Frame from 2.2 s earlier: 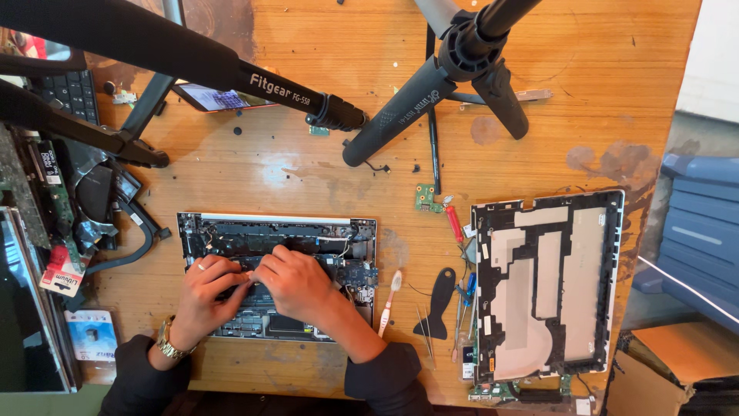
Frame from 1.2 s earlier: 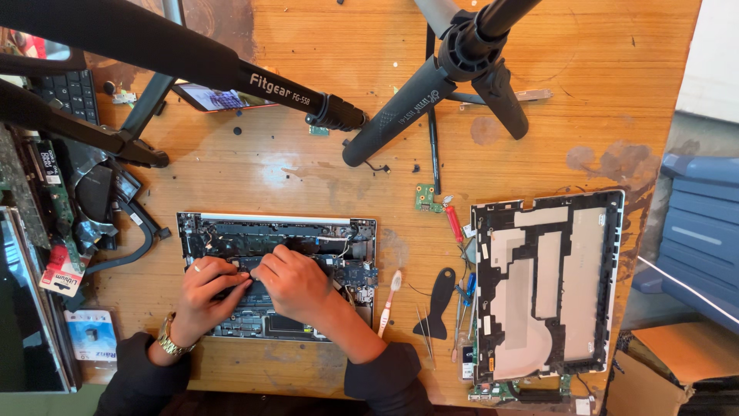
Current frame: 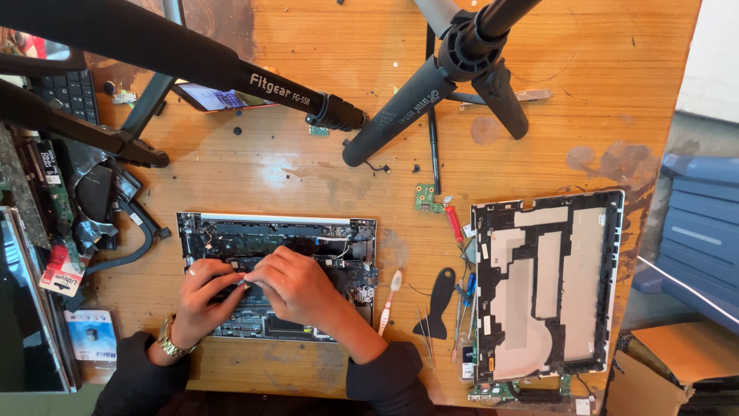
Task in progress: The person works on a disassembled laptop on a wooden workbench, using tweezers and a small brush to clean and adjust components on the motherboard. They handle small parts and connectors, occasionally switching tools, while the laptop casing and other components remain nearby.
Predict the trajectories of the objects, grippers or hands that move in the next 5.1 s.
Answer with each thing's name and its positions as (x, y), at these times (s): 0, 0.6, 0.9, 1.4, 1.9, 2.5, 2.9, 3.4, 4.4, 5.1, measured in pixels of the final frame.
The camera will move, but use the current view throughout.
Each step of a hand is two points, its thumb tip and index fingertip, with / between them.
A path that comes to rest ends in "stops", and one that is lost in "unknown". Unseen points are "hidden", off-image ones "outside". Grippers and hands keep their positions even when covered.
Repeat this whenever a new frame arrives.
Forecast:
razor blade: hidden hidden hidden (416, 288) (431, 293) (431, 293) (431, 293) (431, 293) (431, 293) (427, 287)
coin cell battery with wire lead: hidden hidden hidden (240, 279) (240, 279) (240, 279) (228, 293) (225, 298) (232, 310) (244, 312)
left hand: (243, 285)/(238, 275) (234, 298)/(224, 291) (227, 297)/(220, 291) (170, 293)/(176, 297) (203, 285)/(190, 281) (190, 292)/(191, 295) (215, 300)/(209, 302) (218, 299)/(215, 305) (226, 316)/(224, 318) (231, 315)/(224, 320)
right hand: (260, 282)/(252, 277) (242, 301)/(233, 291) (242, 311)/(228, 296) (427, 300)/(425, 270) (273, 318)/(269, 304) (257, 291)/(254, 279) (236, 301)/(236, 289) (226, 307)/(229, 298) (239, 314)/(243, 308) (428, 293)/(437, 291)

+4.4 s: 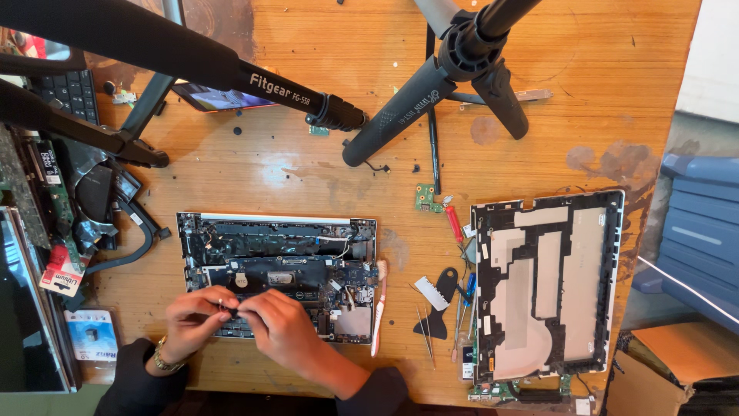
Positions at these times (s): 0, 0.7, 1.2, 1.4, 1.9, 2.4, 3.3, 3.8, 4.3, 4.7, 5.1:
coin cell battery with wire lead: (232, 311) (245, 313) (248, 299) stops
left hand: (227, 317)/(224, 318) (231, 316)/(224, 321) (237, 303)/(229, 310) stops
right hand: (239, 315)/(244, 309) (428, 294)/(438, 292) (260, 307)/(256, 294) (261, 302)/(259, 292) (260, 304)/(256, 290) (259, 305)/(256, 290) (258, 304)/(251, 290) (257, 307)/(252, 293) (255, 307)/(251, 295) (259, 307)/(252, 293) (285, 331)/(274, 309)

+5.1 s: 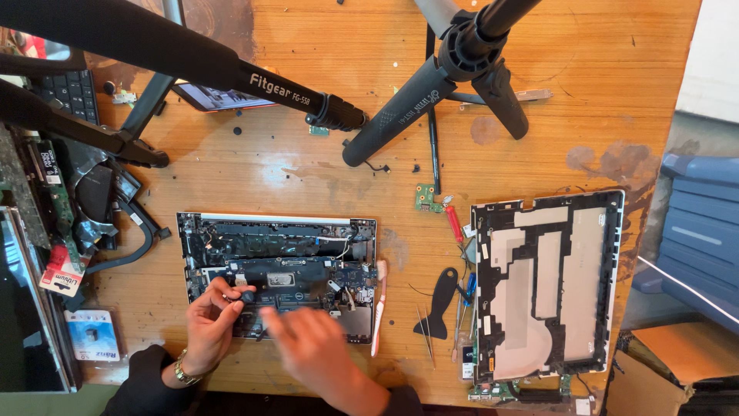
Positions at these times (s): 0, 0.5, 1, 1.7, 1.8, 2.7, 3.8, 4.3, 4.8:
pink and white toothbrush: (380, 306) (381, 305) (398, 299) (274, 325) (273, 324) (271, 322) (271, 322) (268, 329) (273, 325)
right hand: (286, 331)/(275, 310) (385, 303)/(396, 297) (396, 293)/(406, 293) (274, 324)/(263, 309) (274, 326)/(263, 310) (269, 327)/(259, 314) (273, 330)/(263, 314) stops

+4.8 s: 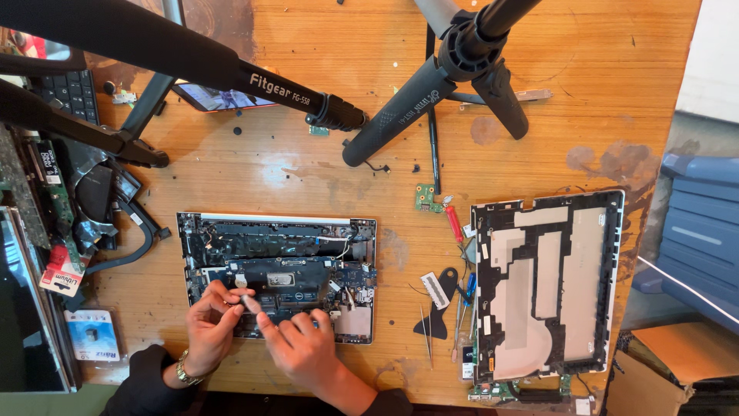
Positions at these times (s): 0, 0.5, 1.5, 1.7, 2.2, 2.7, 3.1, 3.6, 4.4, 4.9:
pink and white toothbrush: (271, 325) (267, 330) (300, 329) (403, 321) (422, 316) stops
coin cell battery with wire lead: (246, 300) (246, 299) (244, 300) (231, 306) (227, 302) (229, 296) (235, 297) hidden hidden hidden
left hand: (240, 309)/(231, 318) (239, 309)/(233, 319) (236, 309)/(227, 320) (221, 307)/(213, 319) (223, 303)/(217, 311) (225, 304)/(217, 311) (224, 303)/(222, 306) (222, 299)/(220, 304) (212, 288)/(203, 291) (230, 282)/(223, 289)
right hand: (269, 333)/(260, 315) (269, 334)/(260, 317) (301, 327)/(298, 311) (396, 317)/(406, 301) (292, 326)/(294, 308) (241, 306)/(233, 291) (246, 300)/(241, 289) (236, 305)/(238, 294) (244, 283)/(244, 276) (244, 279)/(244, 272)

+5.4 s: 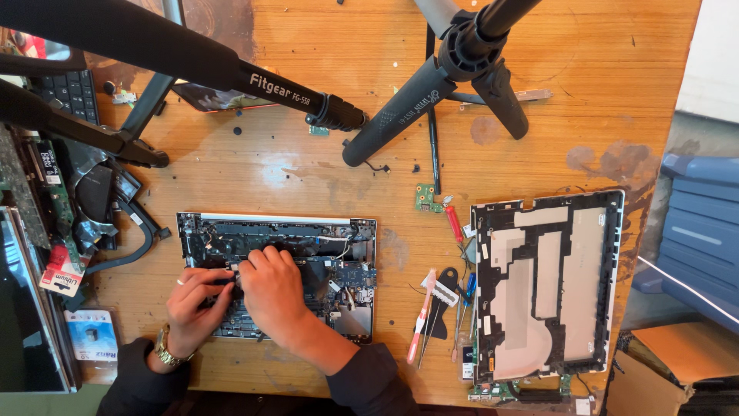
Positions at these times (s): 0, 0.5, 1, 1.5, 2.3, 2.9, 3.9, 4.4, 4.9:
left hand: (229, 285)/(223, 290) (230, 286)/(223, 288) (235, 286)/(226, 287) (235, 286)/(225, 286) (210, 290)/(205, 295) (118, 342)/(110, 337) (344, 316)/(332, 266) (321, 283)/(320, 274) (307, 280)/(335, 268)
right hand: (249, 282)/(247, 278) (243, 280)/(243, 273) (244, 280)/(244, 275) (243, 281)/(241, 272) (299, 309)/(290, 296) (381, 314)/(382, 304) (346, 275)/(349, 266) (342, 278)/(350, 267) (347, 271)/(347, 258)

